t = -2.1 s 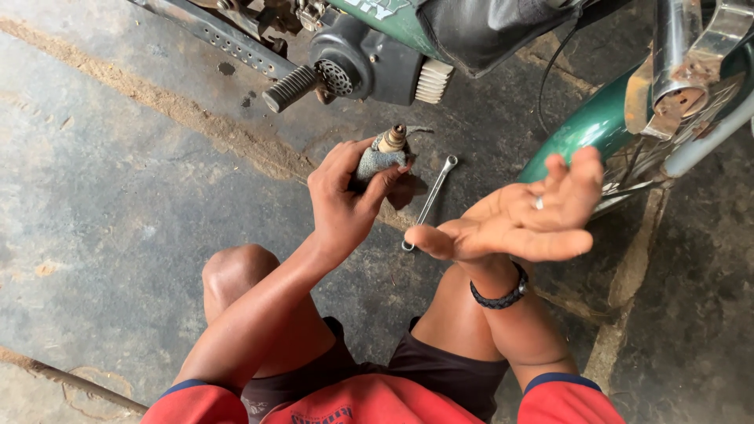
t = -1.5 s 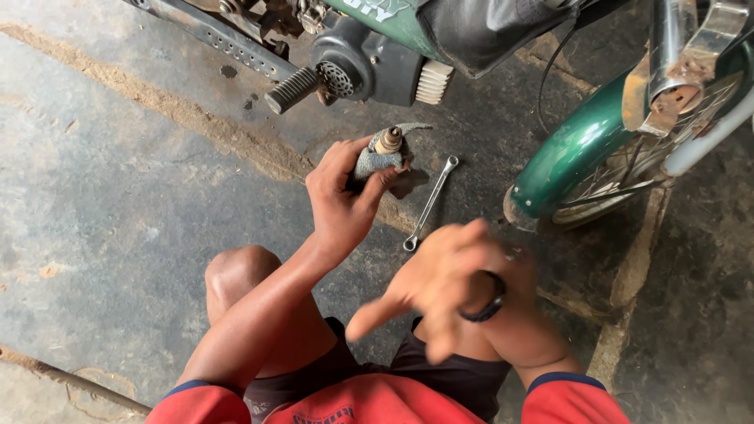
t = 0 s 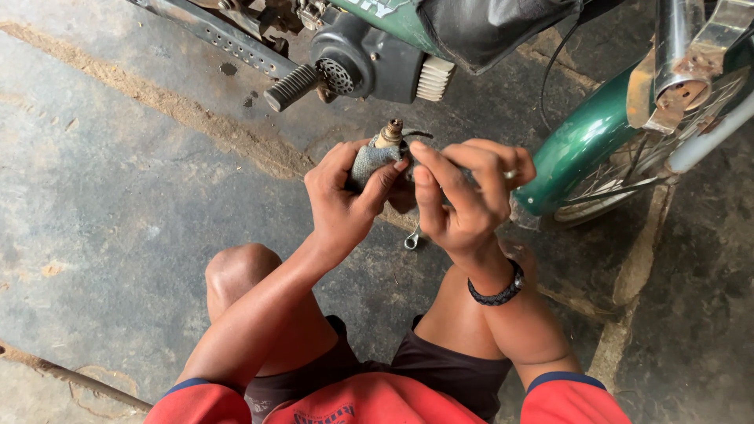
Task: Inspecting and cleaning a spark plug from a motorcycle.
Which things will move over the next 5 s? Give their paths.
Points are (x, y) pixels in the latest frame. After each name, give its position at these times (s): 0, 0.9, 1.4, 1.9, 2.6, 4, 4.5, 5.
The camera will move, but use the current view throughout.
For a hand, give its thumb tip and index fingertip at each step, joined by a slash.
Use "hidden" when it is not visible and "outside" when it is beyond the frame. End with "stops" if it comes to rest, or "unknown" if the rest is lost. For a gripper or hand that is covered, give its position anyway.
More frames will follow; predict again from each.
spark plug: (390, 133) (394, 134) (390, 133) (389, 125) (388, 119) (375, 115) (352, 107) (374, 141)
grey cleaning rag: (377, 163) (380, 164) (377, 161) (377, 153) (376, 147) (376, 140) (361, 136) (376, 167)
left hand: (398, 164)/(382, 146) (400, 164)/(384, 148) (396, 163)/(381, 145) (393, 153)/(381, 138) (395, 149)/(383, 135) (385, 143)/(361, 96) (375, 127)/(368, 109) (393, 162)/(382, 148)
right hand: (417, 170)/(416, 146) (419, 232)/(573, 221) (383, 272)/(380, 276) (447, 185)/(584, 131) (424, 208)/(562, 185) (638, 159)/(551, 129) (563, 175)/(410, 73) (394, 36)/(353, 54)

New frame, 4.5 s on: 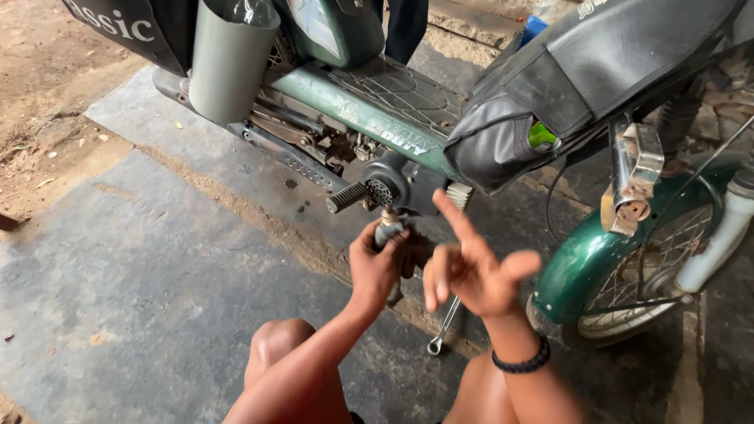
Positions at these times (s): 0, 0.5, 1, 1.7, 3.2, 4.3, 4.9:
spark plug: (389, 218) (405, 242) (394, 220) (401, 217) (403, 217) (386, 215) (387, 217)
grey cleaning rag: (394, 239) (405, 261) (400, 241) (407, 257) (411, 256) (395, 243) (400, 254)
left hand: (405, 233)/(400, 220) (418, 258)/(411, 247) (409, 238)/(408, 235) (416, 236)/(416, 237) (415, 236)/(416, 237) (403, 231)/(403, 229) (406, 231)/(407, 229)
right hand: (541, 264)/(433, 195) (422, 173)/(392, 183) (489, 239)/(489, 254) (459, 297)/(489, 311) (463, 304)/(477, 257) (412, 243)/(420, 227) (517, 218)/(519, 206)

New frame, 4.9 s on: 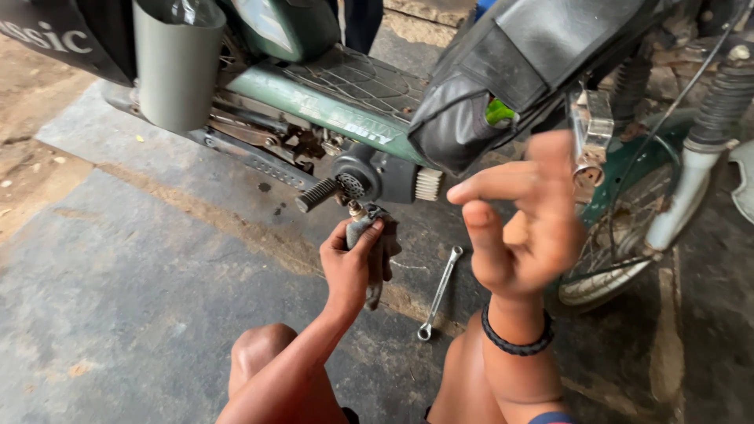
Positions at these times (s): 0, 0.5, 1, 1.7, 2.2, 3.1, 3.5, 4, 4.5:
spark plug: (356, 212) (366, 213) (331, 202) (308, 313) (395, 222) (389, 258) (397, 272) (412, 184) (421, 214)
grey cleaning rag: (373, 247) (379, 242) (353, 227) outside (350, 277) (391, 272) (389, 295) (405, 211) (411, 238)
left hand: (376, 224)/(378, 222) (385, 226)/(384, 223) (346, 214)/(350, 212) outside (296, 280)/(319, 270) (394, 283)/(339, 210) (398, 302)/(367, 219) (415, 214)/(399, 174) (421, 238)/(410, 197)
right hand: (466, 202)/(470, 190) (481, 316)/(476, 303) (358, 216)/(360, 204) (300, 285)/(301, 298) (404, 219)/(382, 195) (423, 294)/(412, 214) (416, 308)/(388, 254) (418, 199)/(420, 175) (432, 219)/(429, 211)

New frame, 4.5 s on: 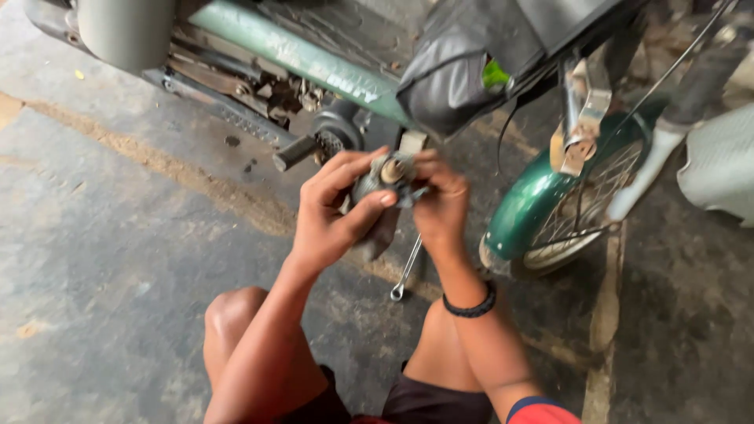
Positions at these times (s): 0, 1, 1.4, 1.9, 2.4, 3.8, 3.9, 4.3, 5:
spark plug: (394, 171) (382, 166) (377, 166) (362, 158) (343, 153) (359, 164) (360, 164) (372, 168) (385, 176)
grey cleaning rag: (382, 196) (376, 182) (371, 180) (362, 181) (345, 176) (362, 186) (357, 181) (369, 188) (373, 186)
left hand: (393, 196)/(384, 152) (387, 185)/(378, 156) (380, 183)/(369, 156) (368, 175)/(356, 154) (352, 167)/(342, 150) (364, 178)/(354, 156) (367, 177)/(356, 156) (380, 181)/(371, 159) (389, 187)/(376, 158)
right hand: (404, 177)/(402, 168) (393, 178)/(389, 167) (385, 178)/(379, 168) (384, 176)/(383, 166) (400, 202)/(407, 193) (509, 219)/(451, 150) (495, 223)/(471, 141) (391, 196)/(422, 157) (392, 189)/(400, 159)

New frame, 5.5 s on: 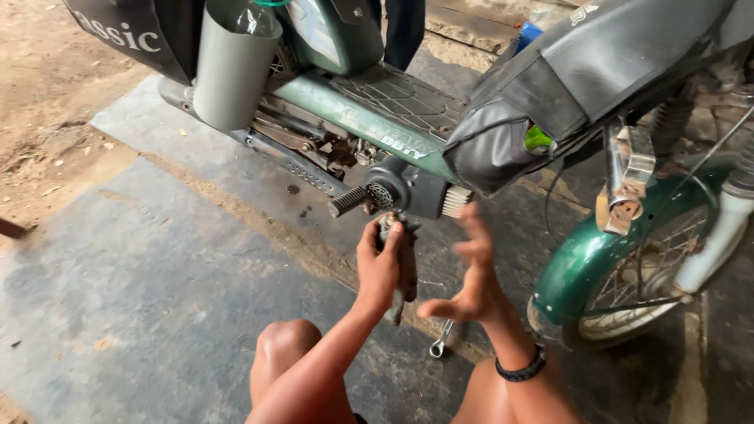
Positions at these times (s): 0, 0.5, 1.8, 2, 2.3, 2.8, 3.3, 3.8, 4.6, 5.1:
spark plug: (391, 220) (394, 219) (400, 218) stops
left hand: (396, 225)/(394, 217) (397, 224)/(398, 220) (405, 225)/(401, 218) (407, 226)/(405, 219) (408, 228)/(407, 221) (408, 227)/(408, 222) (410, 229)/(408, 221) (414, 228)/(407, 221) (407, 232)/(396, 224) (404, 226)/(399, 228)
right hand: (418, 264)/(419, 256) (402, 280)/(414, 271) unknown

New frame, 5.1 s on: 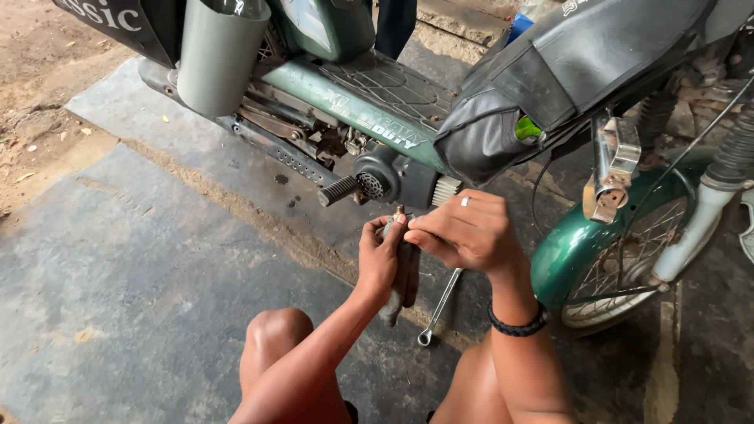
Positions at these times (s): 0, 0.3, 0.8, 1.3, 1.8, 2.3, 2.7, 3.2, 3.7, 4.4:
right hand: (409, 231)/(420, 223) (411, 233)/(422, 224) (504, 192)/(505, 135) (426, 307)/(505, 291) (467, 309)/(465, 270) (459, 275)/(456, 250) (630, 347)/(629, 334) (450, 164)/(533, 114) unknown

